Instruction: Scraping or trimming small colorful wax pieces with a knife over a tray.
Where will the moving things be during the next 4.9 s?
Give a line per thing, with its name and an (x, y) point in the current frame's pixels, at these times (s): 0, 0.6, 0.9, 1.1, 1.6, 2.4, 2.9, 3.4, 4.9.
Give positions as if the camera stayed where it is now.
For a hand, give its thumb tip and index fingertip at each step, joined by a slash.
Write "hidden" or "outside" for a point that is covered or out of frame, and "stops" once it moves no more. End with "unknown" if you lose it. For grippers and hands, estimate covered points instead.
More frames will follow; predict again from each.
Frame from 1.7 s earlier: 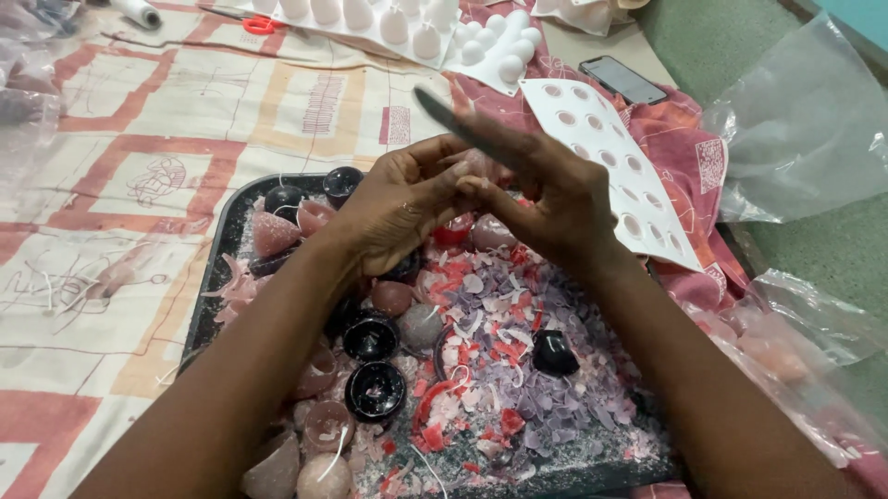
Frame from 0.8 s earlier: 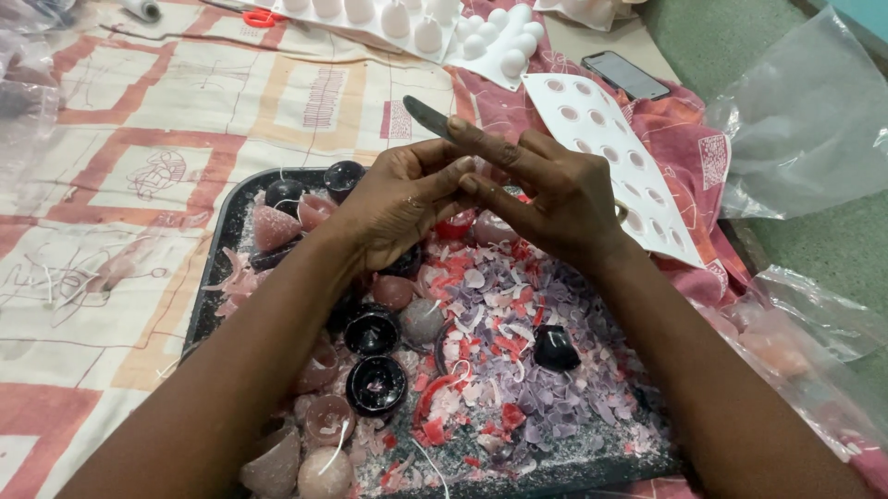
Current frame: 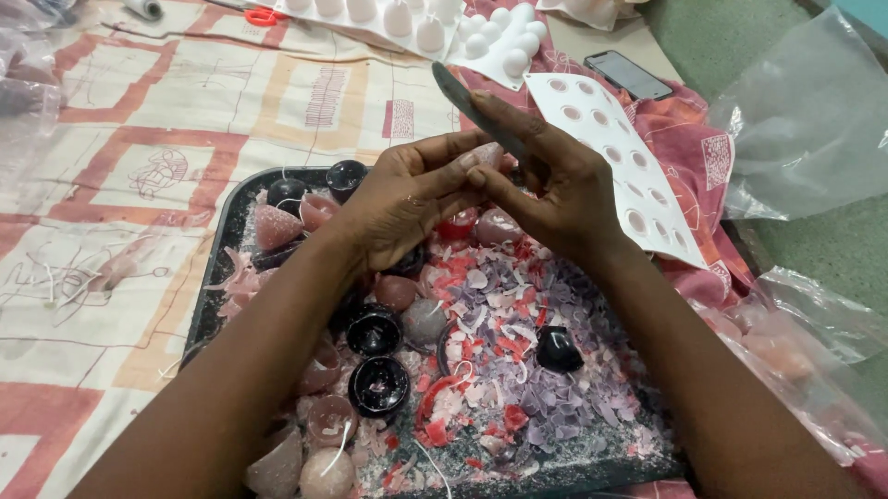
table knife: (483, 118) (469, 126) (491, 114) (484, 117) (460, 118) (498, 102) (495, 115) (503, 129) (490, 128)
left hand: (471, 159)/(493, 135) (468, 167)/(490, 144) (472, 164)/(502, 139) (472, 166)/(500, 140) (472, 170)/(498, 147) (466, 145)/(487, 128) (472, 150)/(484, 120) (476, 150)/(509, 145) (472, 147)/(502, 149)
right hand: (477, 177)/(489, 94) (467, 186)/(471, 113) (472, 189)/(490, 92) (471, 192)/(488, 99) (468, 192)/(475, 112) (521, 133)/(512, 109) (518, 146)/(504, 96) (483, 193)/(491, 98) (468, 194)/(481, 100)

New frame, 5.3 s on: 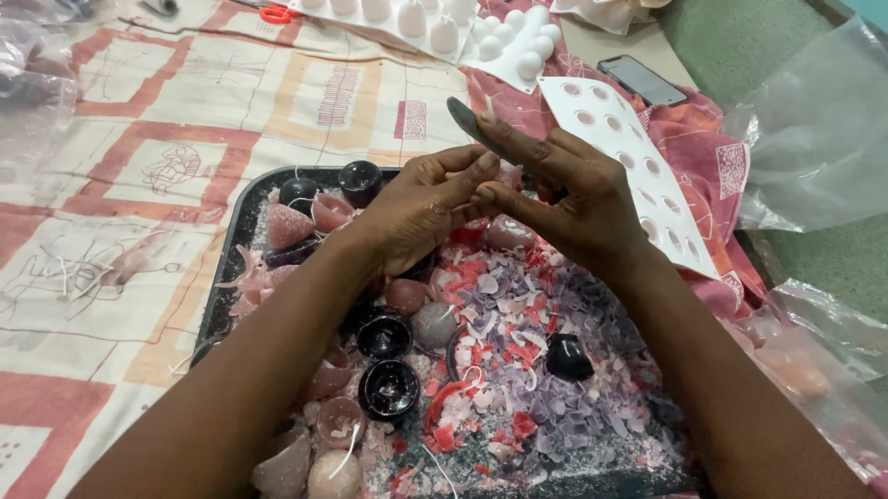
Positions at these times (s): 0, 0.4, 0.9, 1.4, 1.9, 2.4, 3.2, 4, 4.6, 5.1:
table knife: (488, 136) (467, 166) (497, 132) (499, 129) (622, 245) (567, 207) (503, 162) (466, 146) (449, 145) (459, 149)
small pale pink wax piece: (506, 175) (496, 164) (486, 152) (477, 150) (468, 154) (465, 157) (459, 149) (465, 168) stops
black tray of wax pieces and shavings: (450, 337) (450, 337) (450, 337) (450, 337) (450, 337) (440, 316) (452, 317) (432, 348) stops
left hand: (489, 156)/(517, 166) (486, 166)/(500, 182) (492, 171)/(488, 129) (481, 164)/(483, 134) (474, 161)/(476, 139) (469, 163)/(474, 147) (464, 158)/(472, 132) (447, 167)/(470, 145) (437, 157)/(465, 144) (447, 162)/(471, 150)
right hand: (488, 198)/(492, 116) (489, 197)/(484, 129) (495, 176)/(498, 114) (522, 153)/(506, 124) (509, 172)/(494, 147) (477, 186)/(501, 180) (485, 190)/(505, 179) (439, 197)/(449, 114) (428, 196)/(433, 123) (440, 187)/(441, 118)

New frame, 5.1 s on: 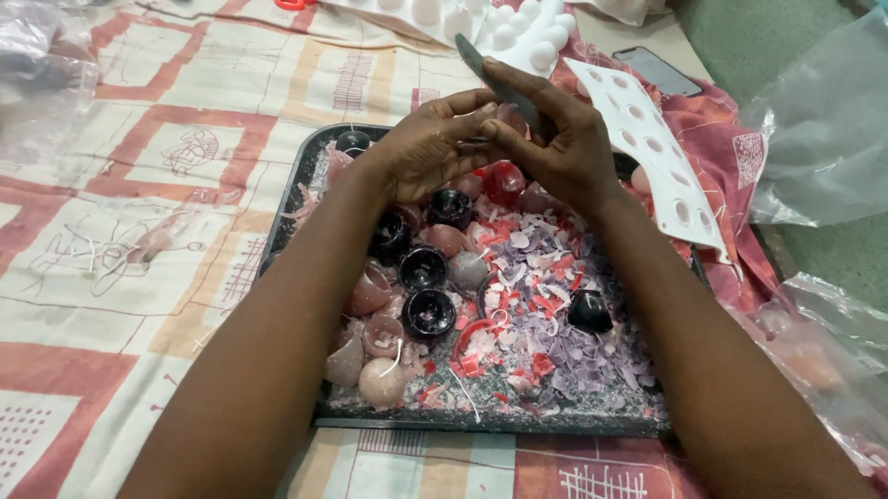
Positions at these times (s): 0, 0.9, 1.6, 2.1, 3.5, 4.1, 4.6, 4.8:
table knife: (509, 94) (508, 99) (506, 91) (490, 92) (515, 84) (480, 98) (513, 79) (510, 89)
left hand: (494, 110)/(513, 103) (494, 105)/(511, 106) (495, 101)/(515, 104) (490, 101)/(508, 107) (491, 86)/(512, 106) (480, 100)/(496, 124) (496, 102)/(517, 103) (500, 105)/(519, 109)
right hand: (489, 131)/(495, 65) (488, 135)/(496, 68) (484, 135)/(493, 56) (488, 132)/(483, 70) (493, 137)/(505, 52) (489, 126)/(480, 78) (495, 138)/(498, 49) (492, 146)/(504, 57)

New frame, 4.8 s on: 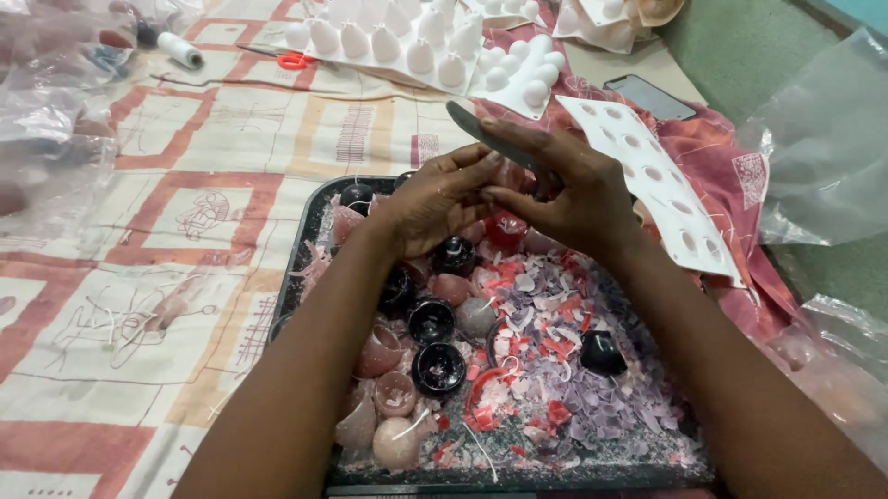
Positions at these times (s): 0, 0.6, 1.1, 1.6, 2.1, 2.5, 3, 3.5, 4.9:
table knife: (502, 146) (492, 145) (484, 166) (489, 149) (505, 147) (503, 152) (504, 150) (490, 157) (516, 134)
left hand: (494, 158)/(513, 158) (498, 173)/(515, 163) (494, 171)/(508, 177) (497, 168)/(514, 169) (496, 163)/(508, 169) (497, 160)/(512, 165) (497, 156)/(515, 164) (493, 160)/(507, 178) (495, 154)/(506, 142)
right hand: (489, 198)/(494, 119) (499, 199)/(496, 132) (490, 203)/(479, 153) (495, 199)/(492, 136) (493, 203)/(493, 137) (495, 200)/(499, 130) (492, 198)/(500, 127) (489, 196)/(486, 146) (519, 167)/(514, 114)

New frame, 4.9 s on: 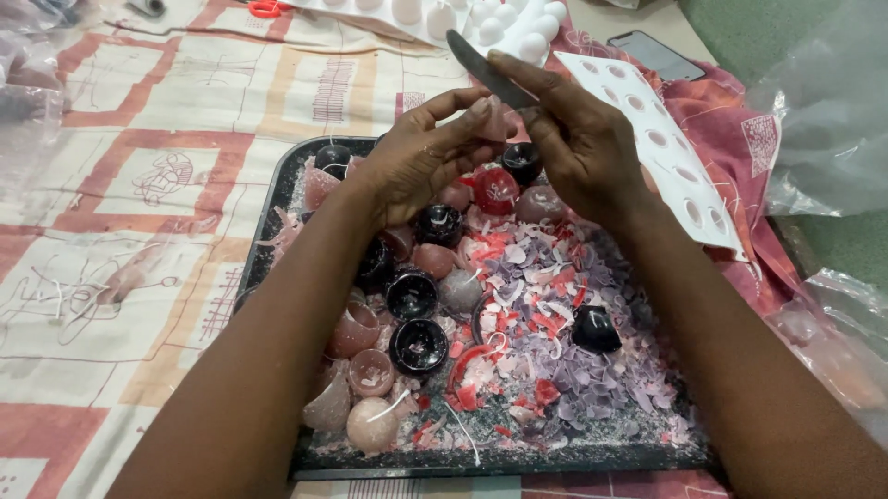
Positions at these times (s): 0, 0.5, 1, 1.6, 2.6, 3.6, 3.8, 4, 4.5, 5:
table knife: (506, 87) (501, 88) (506, 94) (502, 94) (484, 94) (477, 103) (475, 107) (464, 132) (487, 102) (462, 111)
small pale pink wax piece: (493, 121) (497, 120) (501, 127) (504, 132) (507, 139) (510, 145) (511, 146) (509, 144) (506, 140) (500, 145)
left hand: (483, 110)/(496, 100) (483, 118)/(493, 96) (487, 119)/(502, 103) (489, 120)/(514, 117) (488, 124)/(510, 125) (490, 128)/(508, 132) (487, 131)/(502, 137) (482, 131)/(497, 136) (490, 122)/(507, 124) (488, 127)/(500, 133)
right hand: (508, 125)/(505, 63) (528, 104)/(521, 82) (493, 158)/(497, 68) (490, 155)/(497, 67) (482, 158)/(487, 84) (484, 159)/(481, 84) (485, 159)/(478, 90) (478, 162)/(461, 114) (488, 152)/(488, 74) (481, 159)/(468, 97)

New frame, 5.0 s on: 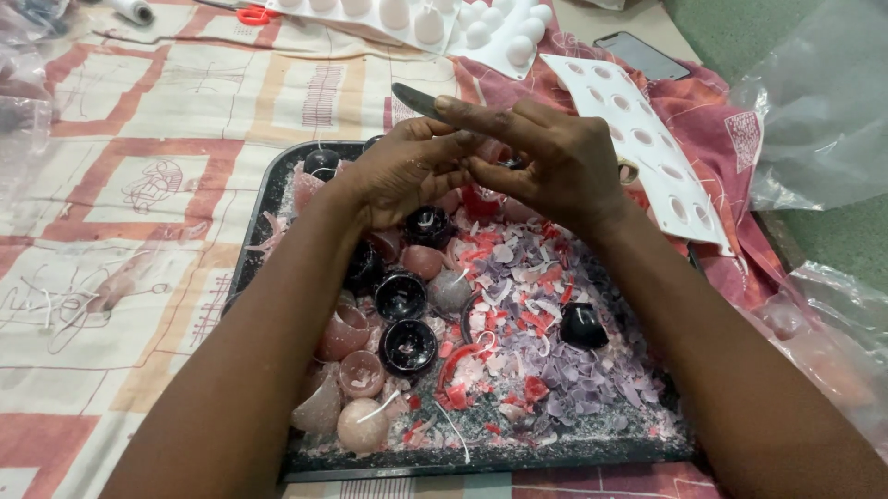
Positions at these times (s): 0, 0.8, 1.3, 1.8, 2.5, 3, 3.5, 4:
table knife: (447, 116) (486, 103) (474, 115) (499, 97) (491, 102) (481, 103) (455, 127) (485, 101)
small pale pink wax piece: (487, 150) (497, 138) (494, 143) (501, 131) (505, 138) (501, 137) stops
left hand: (473, 132)/(487, 137) (472, 132)/(492, 108) (473, 138)/(494, 122) (471, 131)/(492, 103) (474, 139)/(495, 111) (474, 139)/(498, 114) (470, 137)/(492, 115) (471, 135)/(493, 107)
right hand: (468, 163)/(452, 103) (477, 158)/(484, 74) (479, 146)/(474, 91) (477, 158)/(493, 70) (477, 160)/(485, 78) (474, 158)/(481, 77) (468, 156)/(457, 117) (474, 156)/(487, 77)

